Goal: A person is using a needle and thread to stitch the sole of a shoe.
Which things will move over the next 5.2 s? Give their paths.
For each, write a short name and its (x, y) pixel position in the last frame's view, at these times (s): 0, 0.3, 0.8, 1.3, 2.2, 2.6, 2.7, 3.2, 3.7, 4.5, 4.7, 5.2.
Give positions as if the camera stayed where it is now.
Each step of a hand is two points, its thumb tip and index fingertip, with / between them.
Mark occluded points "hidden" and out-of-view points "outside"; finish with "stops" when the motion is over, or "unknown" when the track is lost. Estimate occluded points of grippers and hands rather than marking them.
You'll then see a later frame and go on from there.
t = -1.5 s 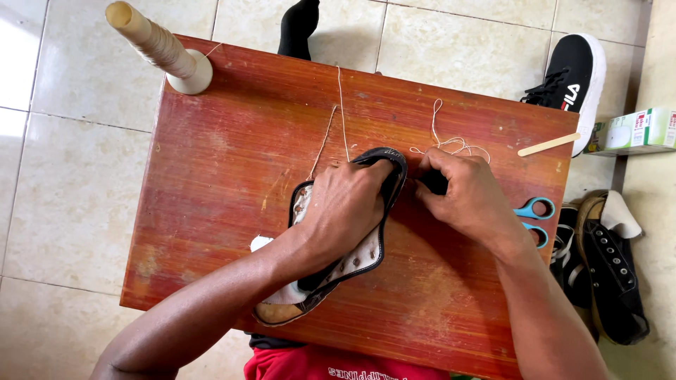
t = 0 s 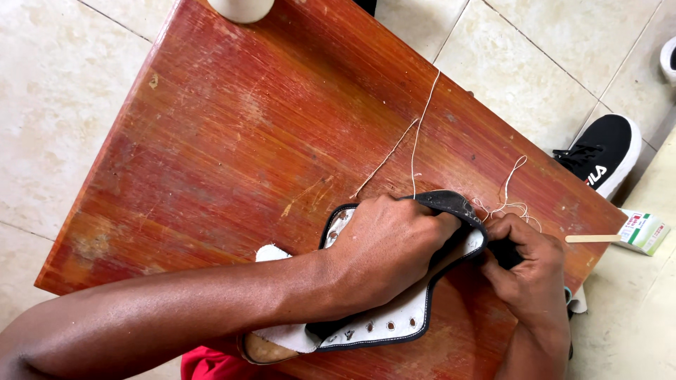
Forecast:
black-handled stitching awl: (504, 252) (503, 251) (503, 252) (546, 259) (526, 245) (507, 249) (503, 248) (523, 262) (529, 250) (514, 255) (512, 261) (539, 265)
left hand: (454, 241)/(428, 236) (449, 242)/(445, 233) (450, 247)/(438, 245) (439, 234)/(434, 235) (444, 236)/(440, 233) (440, 238)/(442, 235) (440, 237)/(443, 234) (448, 237)/(437, 235) (432, 239)/(443, 235) (428, 238)/(438, 238) (430, 236)/(436, 236) (425, 234)/(431, 232)
right hand: (474, 242)/(484, 252) (479, 244)/(484, 250) (481, 251)/(485, 251) (494, 255)/(534, 260) (491, 221)/(486, 213) (480, 240)/(478, 221) (483, 240)/(475, 224) (497, 246)/(490, 244) (495, 230)/(494, 227) (491, 242)/(485, 235) (483, 251)/(477, 239) (506, 259)/(506, 264)

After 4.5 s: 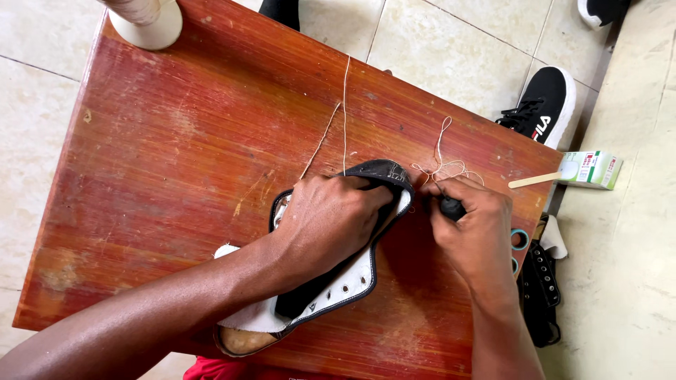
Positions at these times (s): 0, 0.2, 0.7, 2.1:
black-handled stitching awl: (450, 207) (447, 212) (469, 209) (512, 191)
white stitching thread: (441, 169) (442, 169) (439, 175) (467, 157)
left hand: (368, 207)/(378, 206) (369, 206)/(377, 205) (367, 205)/(373, 203) (374, 205)/(364, 212)
right hand: (430, 201)/(421, 194) (422, 209)/(412, 199) (440, 211)/(443, 216) (474, 167)/(485, 154)

